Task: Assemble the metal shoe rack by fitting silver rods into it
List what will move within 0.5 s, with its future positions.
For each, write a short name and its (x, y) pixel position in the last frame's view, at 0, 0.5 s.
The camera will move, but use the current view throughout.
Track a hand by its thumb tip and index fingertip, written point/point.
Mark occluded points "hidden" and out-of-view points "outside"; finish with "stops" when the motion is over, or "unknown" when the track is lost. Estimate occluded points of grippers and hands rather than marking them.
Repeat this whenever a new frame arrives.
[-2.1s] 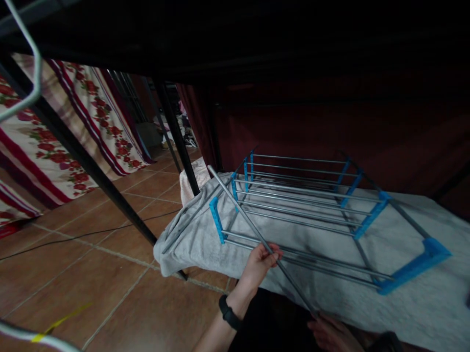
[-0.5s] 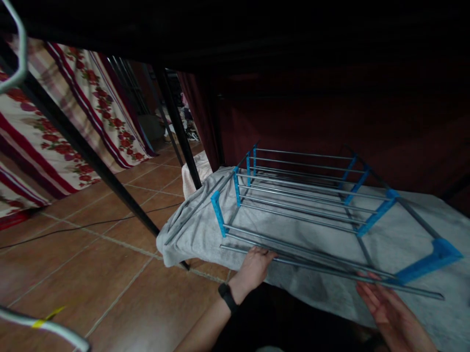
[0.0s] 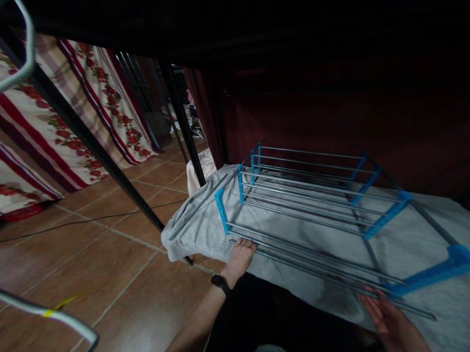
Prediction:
left hand: (250, 252)/(257, 253) (240, 248)/(246, 249)

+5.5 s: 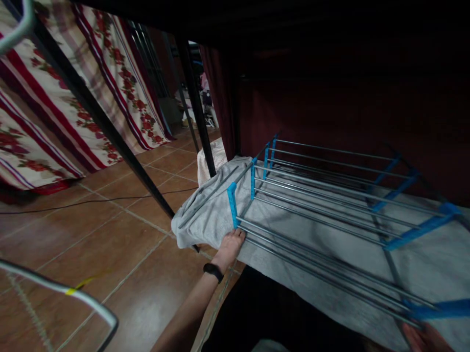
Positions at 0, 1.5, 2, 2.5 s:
long silver metal rod: (312, 274) (317, 276) (316, 277) (304, 264)
left hand: (239, 240)/(245, 239) (242, 243)/(246, 241) (241, 244)/(246, 244) (240, 236)/(239, 229)

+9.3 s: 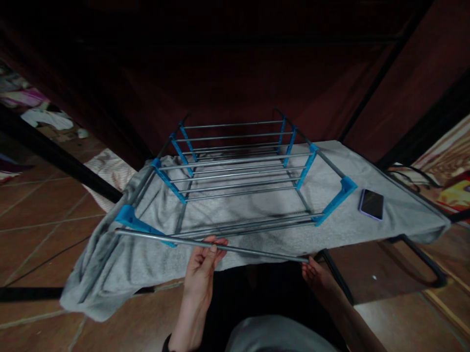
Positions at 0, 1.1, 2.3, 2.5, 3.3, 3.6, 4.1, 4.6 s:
long silver metal rod: (224, 247) (220, 236) (217, 226) (217, 222) (231, 211) (266, 204) (296, 229) (293, 238)
left hand: (218, 245)/(213, 239) (231, 238)/(230, 233) (240, 241)/(239, 233) (243, 243)/(242, 235) (246, 246)/(246, 237) (248, 250)/(251, 241) (246, 256)/(257, 245) (246, 256)/(256, 245)

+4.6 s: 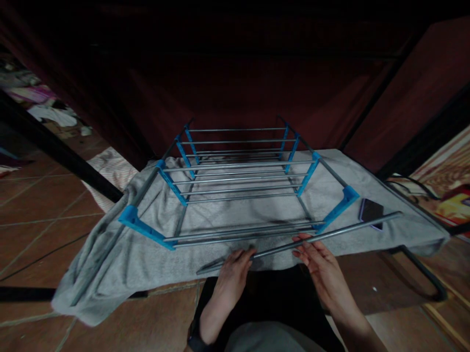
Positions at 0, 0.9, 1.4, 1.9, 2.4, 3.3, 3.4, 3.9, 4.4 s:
long silver metal rod: (295, 245) (308, 240) (297, 242) (288, 245) (278, 244) (259, 241) (258, 241) (253, 244) (241, 246)
left hand: (247, 262)/(257, 251) (223, 255)/(222, 253) (210, 247)/(206, 245) (208, 245)/(206, 244) (222, 246)/(219, 244) (202, 243)/(202, 241) (205, 243)/(204, 241) (218, 243)/(217, 241) (220, 242)/(221, 240)
right hand: (306, 244)/(303, 239) (320, 239)/(322, 240) (314, 242)/(314, 243) (309, 245)/(309, 244) unknown

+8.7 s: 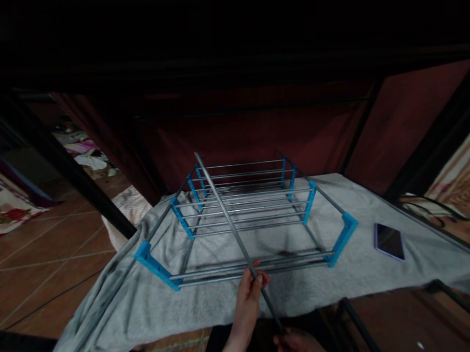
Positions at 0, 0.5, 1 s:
long silver metal rod: (243, 248) (254, 242) (268, 244)
left hand: (261, 274)/(260, 264) (273, 279)/(272, 270) (270, 280)/(270, 272)

